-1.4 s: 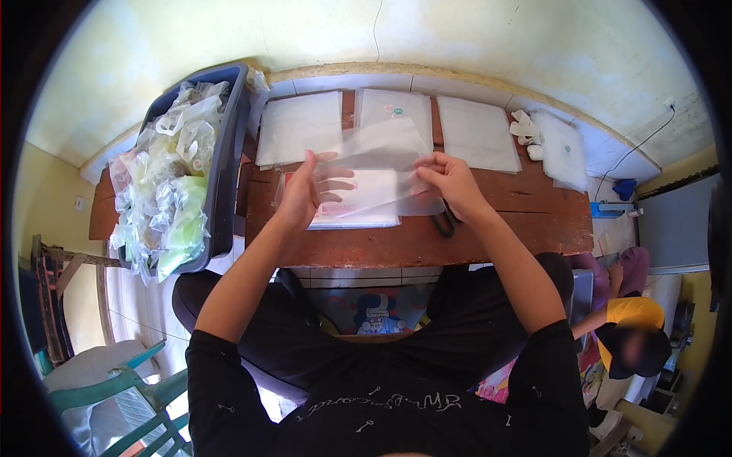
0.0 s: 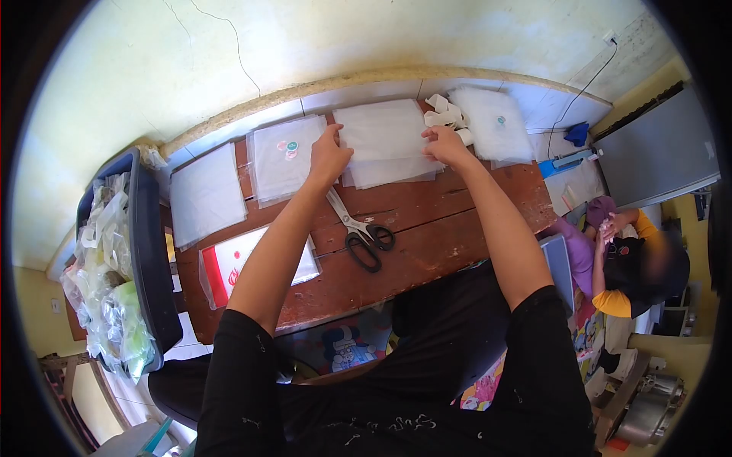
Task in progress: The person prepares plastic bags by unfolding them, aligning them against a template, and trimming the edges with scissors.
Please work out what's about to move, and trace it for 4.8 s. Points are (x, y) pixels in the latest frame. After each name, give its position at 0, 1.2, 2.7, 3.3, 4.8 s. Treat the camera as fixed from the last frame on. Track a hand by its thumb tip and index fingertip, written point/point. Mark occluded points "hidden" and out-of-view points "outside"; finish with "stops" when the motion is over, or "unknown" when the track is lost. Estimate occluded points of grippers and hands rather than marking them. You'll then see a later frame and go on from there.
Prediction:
left hand: (351, 149)/(339, 127) (353, 143)/(350, 137) (285, 295)/(283, 276) (287, 292)/(288, 274) (298, 283)/(297, 265)
right hand: (423, 149)/(423, 134) (420, 144)/(420, 139) (314, 269)/(316, 263) (305, 262)/(304, 261) (320, 251)/(323, 236)

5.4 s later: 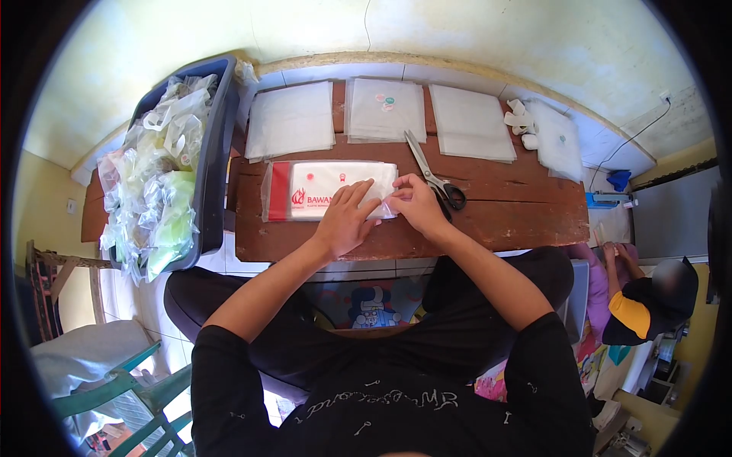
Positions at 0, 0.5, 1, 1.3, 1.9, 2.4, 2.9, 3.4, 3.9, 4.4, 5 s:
clear plastic bag: (366, 189) (366, 189) (373, 188) (381, 188) (385, 188) (385, 187) (397, 188) (401, 188) (397, 192) (410, 185) (414, 158)
right hand: (391, 199)/(395, 186) (392, 197)/(396, 196) (399, 188)/(398, 193) (408, 181)/(406, 187) (388, 194)/(391, 193) (394, 180)/(385, 191) (424, 162)/(417, 176) (409, 172)/(407, 175) (396, 186)/(392, 187) (432, 168)/(431, 170) (465, 182)/(432, 150)

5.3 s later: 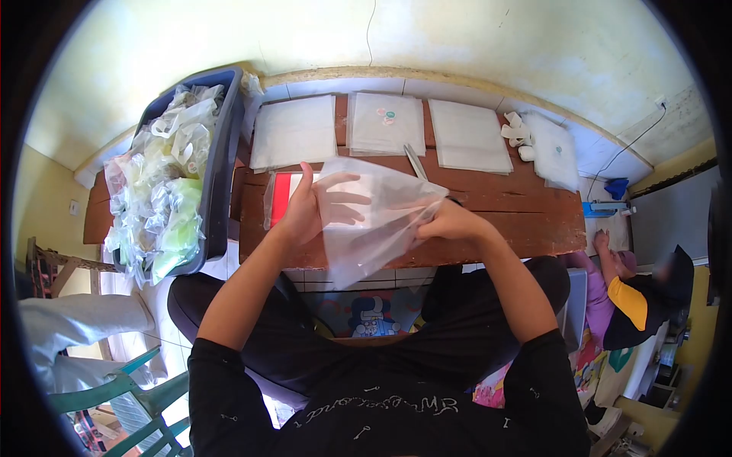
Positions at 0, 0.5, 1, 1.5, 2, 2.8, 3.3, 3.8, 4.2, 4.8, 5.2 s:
clear plastic bag: (372, 215) (361, 186) (369, 200) (381, 107) (357, 208) (353, 227) (366, 200) (370, 193) (359, 204) (356, 210) (353, 210)
left hand: (309, 160)/(360, 178) (327, 175)/(320, 128) (330, 197)/(330, 181) (302, 158)/(302, 152) (312, 193)/(311, 187) (313, 214)/(310, 207) (305, 190)/(313, 192) (325, 201)/(324, 207) (322, 237)/(316, 236) (318, 230)/(308, 241) (305, 200)/(295, 194)
right hand: (422, 233)/(393, 213) (412, 204)/(400, 186) (409, 188)/(406, 181) (439, 145)/(427, 131) (418, 224)/(412, 222) (395, 279)/(394, 279) (412, 180)/(409, 185) (409, 188)/(417, 182) (407, 198)/(409, 188) (401, 202)/(394, 197) (393, 201)/(391, 203)

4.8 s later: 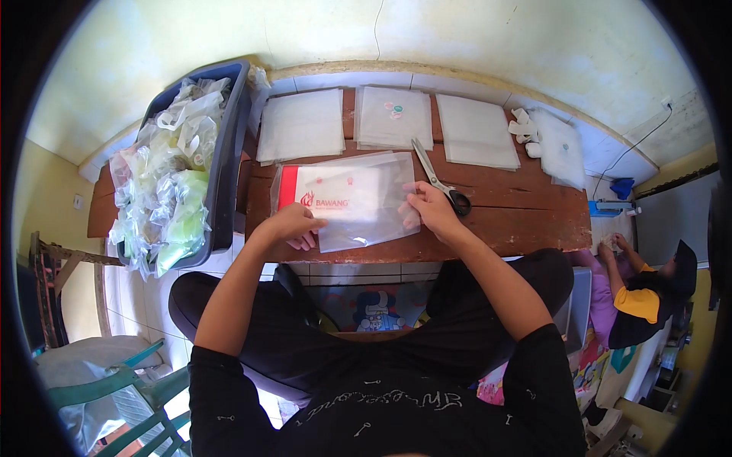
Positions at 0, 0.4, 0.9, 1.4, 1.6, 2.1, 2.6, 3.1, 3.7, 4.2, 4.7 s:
clear plastic bag: (364, 203) (360, 204) (362, 202) (362, 205) (359, 206) (361, 205) (363, 229) (368, 232) (348, 204) (342, 196) (340, 197)
left hand: (325, 223)/(314, 234) (312, 193)/(302, 187) (320, 185)/(310, 170) (315, 193)/(302, 184) (315, 192)/(306, 185) (330, 169)/(319, 148) (358, 198)/(362, 166) (355, 191)/(358, 183) (299, 150)/(302, 145) (296, 149)/(299, 146) (303, 155)/(307, 150)
right hand: (408, 196)/(401, 191) (401, 195)/(398, 197) (396, 185)/(398, 182) (402, 174)/(402, 173) (401, 172)/(396, 173) (385, 177)/(383, 168) (375, 204)/(371, 192) (389, 212)/(391, 197) (410, 196)/(405, 183) (416, 188)/(413, 180) (410, 195)/(406, 184)

